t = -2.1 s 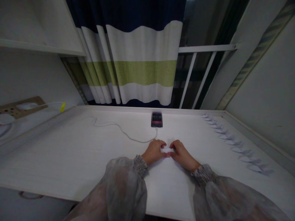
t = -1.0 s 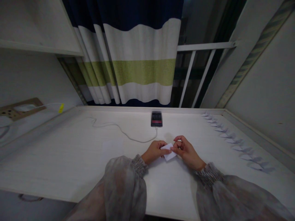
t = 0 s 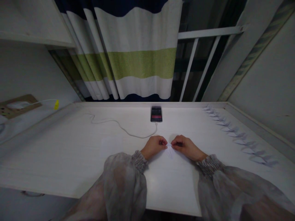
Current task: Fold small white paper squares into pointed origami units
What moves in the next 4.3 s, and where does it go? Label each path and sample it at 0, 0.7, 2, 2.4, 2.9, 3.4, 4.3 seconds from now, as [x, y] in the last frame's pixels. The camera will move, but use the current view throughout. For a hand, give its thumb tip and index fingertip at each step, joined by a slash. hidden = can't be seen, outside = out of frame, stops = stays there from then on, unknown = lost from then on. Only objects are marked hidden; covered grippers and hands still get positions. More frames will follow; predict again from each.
left hand: [166, 148]/[167, 145] [167, 147]/[169, 146] [165, 153]/[168, 152] [169, 152]/[168, 151] [168, 152]/[166, 151] [167, 153]/[165, 151] [172, 153]/[165, 152]
right hand: [173, 146]/[171, 146] [174, 146]/[171, 149] [175, 152]/[171, 153] [174, 154]/[169, 152] [173, 155]/[168, 152] [178, 159]/[168, 150] [182, 161]/[168, 155]

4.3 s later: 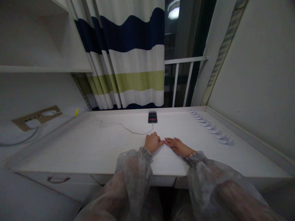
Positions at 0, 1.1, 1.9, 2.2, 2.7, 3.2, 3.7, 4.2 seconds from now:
folded white origami paper: [164, 142] [163, 143] [161, 141] [161, 142] [161, 140] [160, 136] [161, 134] [160, 134]
left hand: [164, 141]/[160, 142] [165, 142]/[160, 142] [165, 143]/[161, 142] [165, 144]/[160, 142] [164, 145]/[160, 140] [165, 138]/[163, 133] [163, 136]/[159, 130] [163, 135]/[159, 129]
right hand: [172, 147]/[162, 144] [173, 149]/[163, 147] [165, 144]/[158, 143] [171, 145]/[162, 143] [162, 142]/[160, 139] [162, 133]/[160, 134] [163, 130]/[163, 127] [162, 132]/[160, 131]

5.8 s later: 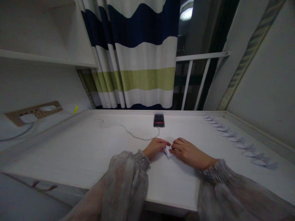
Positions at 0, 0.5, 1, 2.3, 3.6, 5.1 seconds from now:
folded white origami paper: [168, 151] [169, 149] [171, 146] [168, 144] [171, 148] [170, 147]
left hand: [166, 148]/[172, 146] [169, 145]/[173, 145] [172, 149]/[175, 141] [172, 149]/[168, 134] [171, 137]/[172, 140] [173, 142]/[169, 140]
right hand: [172, 154]/[170, 154] [174, 149]/[173, 152] [175, 147]/[175, 150] [172, 145]/[170, 144] [173, 141]/[171, 141] [173, 139]/[173, 139]

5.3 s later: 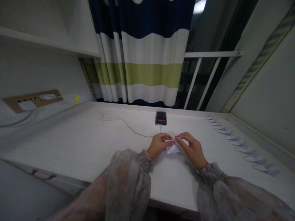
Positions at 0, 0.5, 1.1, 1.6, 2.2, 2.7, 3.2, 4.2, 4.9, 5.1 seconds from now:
left hand: [177, 143]/[173, 140] [179, 145]/[176, 145] [179, 145]/[176, 145] [176, 145]/[174, 145] [178, 146]/[177, 145] [178, 148]/[176, 139] [177, 153]/[175, 138] [175, 140]/[171, 137] [173, 143]/[174, 141] [174, 143]/[174, 141]

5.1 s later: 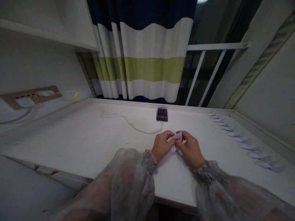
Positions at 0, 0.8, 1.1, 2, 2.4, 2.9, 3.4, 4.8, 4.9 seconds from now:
folded white origami paper: [175, 140] [173, 137] [175, 140] [175, 140] [175, 141] [176, 144] [176, 146] stops
left hand: [176, 139]/[176, 138] [177, 135]/[174, 134] [179, 137]/[177, 135] [181, 142]/[180, 135] [179, 144]/[180, 137] [180, 143]/[180, 139] [180, 144]/[179, 143] [178, 147]/[179, 145] [179, 147]/[179, 146]
right hand: [177, 139]/[175, 135] [178, 136]/[176, 135] [177, 138]/[178, 138] [178, 136]/[178, 135] [179, 135]/[176, 135] [178, 135]/[179, 137] [179, 135]/[178, 135] [182, 131]/[180, 134] [182, 133]/[179, 134]

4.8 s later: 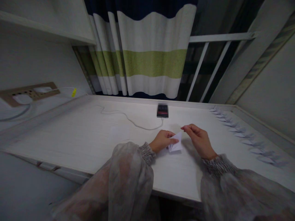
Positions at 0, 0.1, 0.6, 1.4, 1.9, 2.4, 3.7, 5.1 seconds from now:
folded white origami paper: [176, 143] [176, 142] [177, 144] [176, 144] [174, 139] [175, 138] [176, 135] [178, 142]
left hand: [179, 142]/[179, 141] [180, 142]/[180, 142] [181, 145]/[181, 144] [180, 143]/[178, 144] [177, 136]/[172, 130] [180, 138]/[172, 130] [182, 146]/[175, 130] [182, 144]/[176, 132]
right hand: [184, 127]/[181, 130] [183, 128]/[180, 130] [182, 130]/[183, 133] [180, 131]/[182, 136] [177, 132]/[178, 135] [177, 132]/[180, 137] [179, 131]/[182, 135] [179, 130]/[181, 137]

